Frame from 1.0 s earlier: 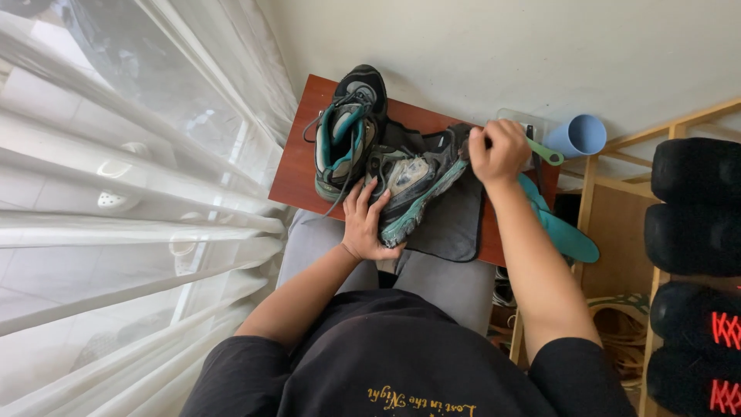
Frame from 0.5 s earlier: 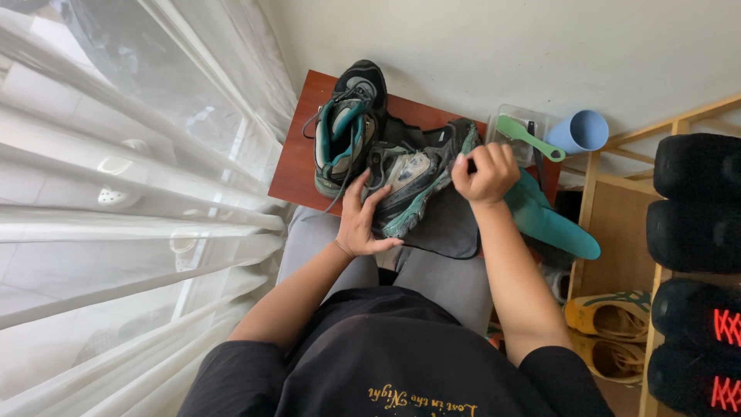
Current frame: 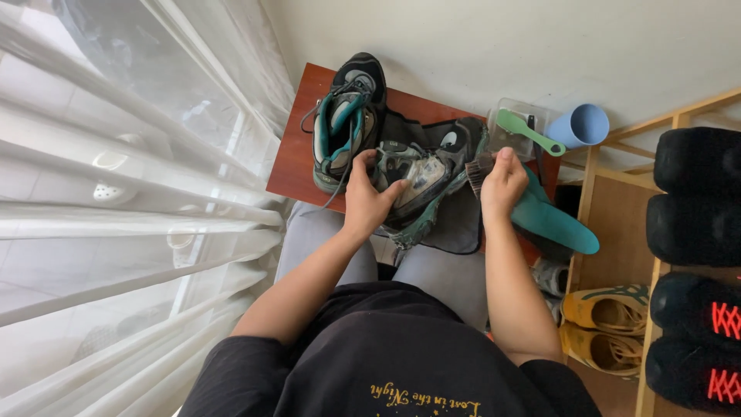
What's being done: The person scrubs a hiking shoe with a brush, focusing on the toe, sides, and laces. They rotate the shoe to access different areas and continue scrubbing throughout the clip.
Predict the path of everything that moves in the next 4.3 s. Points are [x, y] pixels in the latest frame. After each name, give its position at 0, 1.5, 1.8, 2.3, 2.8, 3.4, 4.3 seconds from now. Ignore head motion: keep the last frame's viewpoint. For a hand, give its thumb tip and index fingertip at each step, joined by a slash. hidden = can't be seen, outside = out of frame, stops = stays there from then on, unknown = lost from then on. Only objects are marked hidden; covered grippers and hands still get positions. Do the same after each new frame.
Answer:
gray and teal hiking shoe: [424, 177] [442, 177] [442, 174] [433, 179] [435, 182] [441, 188] [442, 157]
dark brown shoe brush: [479, 174] [418, 217] [418, 213] [443, 190] [460, 177] [479, 176] [519, 189]
left hand: [405, 178]/[370, 147] [416, 178]/[400, 128] [415, 171]/[404, 124] [416, 169]/[407, 124] [418, 173]/[411, 127] [419, 177]/[396, 127] [433, 182]/[417, 178]
right hand: [510, 150]/[493, 159] [413, 227]/[409, 203] [411, 224]/[409, 201] [433, 198]/[436, 173] [446, 185]/[459, 158] [465, 179]/[484, 159] [541, 187]/[545, 169]

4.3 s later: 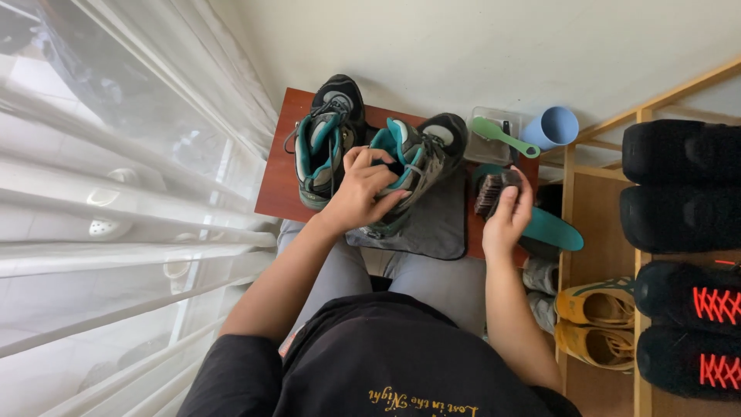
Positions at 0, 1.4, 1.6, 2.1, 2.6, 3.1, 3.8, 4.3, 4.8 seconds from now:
gray and teal hiking shoe: [415, 168] [420, 176] [429, 177] [425, 179] [414, 178] [412, 179] stops
dark brown shoe brush: [494, 192] [500, 136] [502, 134] [500, 138] [440, 175] [437, 161] [435, 176] [426, 170] [432, 171]
left hand: [408, 192]/[394, 190] [405, 186]/[398, 169] [414, 194]/[402, 182] [413, 204]/[403, 182] [408, 177]/[401, 180] [415, 196]/[403, 173] [406, 194]/[407, 158] stops
right hand: [514, 188]/[517, 171] [516, 122]/[510, 119] [513, 119]/[507, 118] [516, 121]/[511, 122] [414, 193]/[437, 139] [435, 165]/[437, 135] [427, 183]/[440, 156] [413, 172]/[425, 150] [417, 179]/[432, 154]

